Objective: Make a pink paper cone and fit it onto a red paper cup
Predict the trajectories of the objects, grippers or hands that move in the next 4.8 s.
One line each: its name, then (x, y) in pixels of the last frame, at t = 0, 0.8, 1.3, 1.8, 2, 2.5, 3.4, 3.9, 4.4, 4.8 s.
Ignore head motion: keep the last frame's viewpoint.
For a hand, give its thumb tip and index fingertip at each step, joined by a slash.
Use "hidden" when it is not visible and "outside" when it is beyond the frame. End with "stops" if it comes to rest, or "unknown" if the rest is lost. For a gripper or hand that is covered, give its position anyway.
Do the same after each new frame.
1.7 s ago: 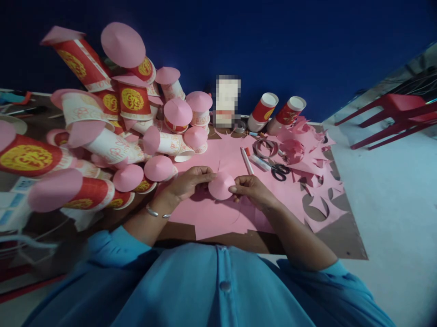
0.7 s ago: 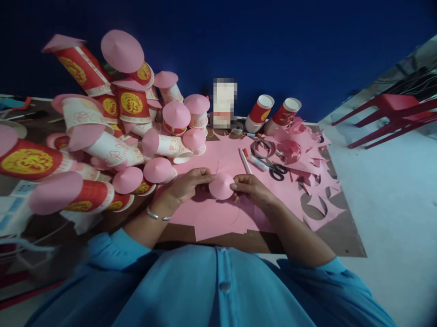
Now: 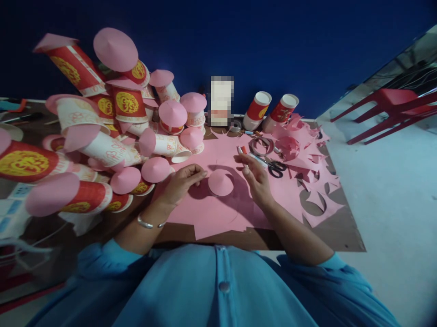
left hand: (209, 172)/(203, 176) (216, 188)/(220, 167) (215, 184)/(222, 169) (216, 188)/(220, 170) (217, 188)/(220, 171) (217, 187)/(221, 171) (217, 187)/(221, 171) (208, 174)/(209, 160) (207, 173)/(213, 167) (209, 177)/(206, 183)
right hand: (242, 169)/(237, 156) (220, 191)/(216, 168) (222, 188)/(218, 168) (222, 190)/(220, 170) (225, 187)/(222, 169) (229, 178)/(227, 161) (227, 193)/(225, 157) (221, 196)/(222, 159) (222, 196)/(219, 162) (222, 196)/(218, 163)

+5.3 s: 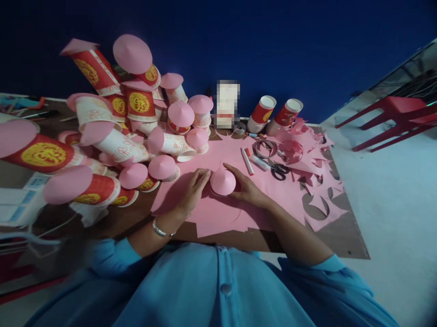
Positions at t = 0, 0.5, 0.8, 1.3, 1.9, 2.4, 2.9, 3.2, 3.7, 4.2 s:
left hand: (209, 172)/(209, 179) (217, 168)/(213, 175) (210, 166)/(214, 167) (230, 186)/(232, 154) (237, 191)/(240, 163) (219, 172)/(218, 154) (220, 178)/(225, 163) (220, 178)/(226, 164) (222, 180)/(226, 164) (222, 181)/(226, 164)
right hand: (225, 196)/(222, 163) (226, 196)/(222, 163) (226, 191)/(224, 161) (223, 191)/(220, 169) (224, 190)/(221, 170) (224, 190)/(226, 159) (229, 190)/(226, 160) (228, 187)/(225, 162) (228, 187)/(225, 162) (231, 180)/(231, 157)

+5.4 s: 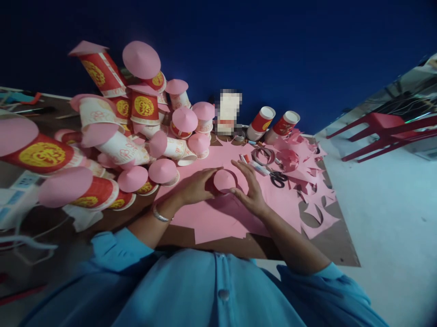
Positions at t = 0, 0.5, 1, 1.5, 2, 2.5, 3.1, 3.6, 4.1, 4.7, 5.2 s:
pink paper cone: (225, 180) (219, 174) (219, 173) (218, 174) (217, 174) (217, 174) (218, 175) stops
left hand: (220, 194)/(223, 169) (223, 186)/(217, 172) (223, 188)/(216, 172) (220, 187)/(215, 174) (219, 187)/(215, 174) (219, 187)/(215, 174) (220, 187)/(214, 172) (219, 190)/(211, 162) unknown
right hand: (229, 191)/(233, 162) (220, 182)/(223, 156) (213, 183)/(223, 152) (210, 180)/(225, 149) (209, 179)/(225, 148) (210, 175)/(227, 148) (219, 178)/(235, 148) (239, 164)/(238, 158) (231, 168)/(236, 181) (229, 174)/(233, 183) (232, 172)/(234, 161)

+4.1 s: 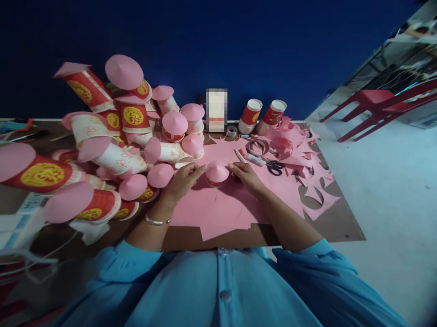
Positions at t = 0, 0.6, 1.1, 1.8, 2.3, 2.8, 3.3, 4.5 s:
right hand: (226, 163)/(233, 176) (225, 169)/(231, 178) (228, 167)/(228, 156) (220, 179)/(226, 150) (220, 179)/(225, 150) (224, 174)/(229, 149) (224, 168)/(228, 149) (219, 179)/(225, 151)

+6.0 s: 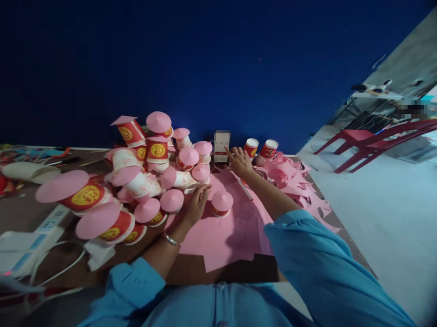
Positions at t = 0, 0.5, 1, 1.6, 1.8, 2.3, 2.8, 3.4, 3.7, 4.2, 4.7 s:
pink paper cone: (222, 200) (222, 200) (222, 200) (223, 195) (223, 191) (220, 194) (217, 194) (216, 194) (215, 193) (218, 196) (216, 191)
red paper cup: (220, 212) (220, 212) (220, 212) (220, 207) (220, 202) (217, 204) (214, 204) (214, 204) (214, 204) (215, 204) (212, 201)
left hand: (208, 190)/(211, 187) (209, 190)/(212, 188) (209, 190)/(211, 187) (207, 202)/(213, 190) (214, 205)/(215, 186) (224, 206)/(217, 190) (223, 206)/(218, 194) (224, 206)/(217, 194) (223, 206)/(216, 196) (224, 206)/(218, 193) (222, 202)/(213, 186)
right hand: (230, 161)/(225, 148) (233, 168)/(230, 164) (237, 202)/(228, 185) (222, 211)/(222, 191) (221, 206)/(223, 188) (231, 196)/(226, 185) (214, 200)/(217, 174) (213, 201)/(217, 174) (212, 199)/(217, 174) (222, 192)/(229, 171) (225, 203)/(224, 184)

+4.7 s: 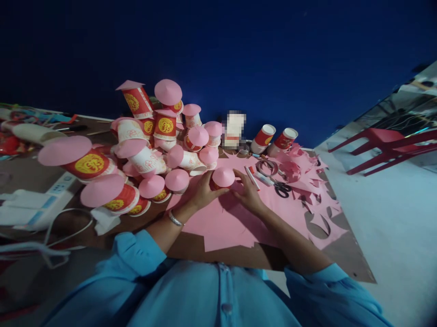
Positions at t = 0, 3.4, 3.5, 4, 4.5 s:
pink paper cone: (223, 176) (166, 133) stops
red paper cup: (217, 185) (171, 148) stops
left hand: (228, 188)/(220, 171) (224, 189)/(225, 183) stops
right hand: (230, 189)/(232, 170) (219, 185)/(215, 180) (233, 182)/(231, 178) (267, 170)/(265, 167) (247, 183)/(246, 183)

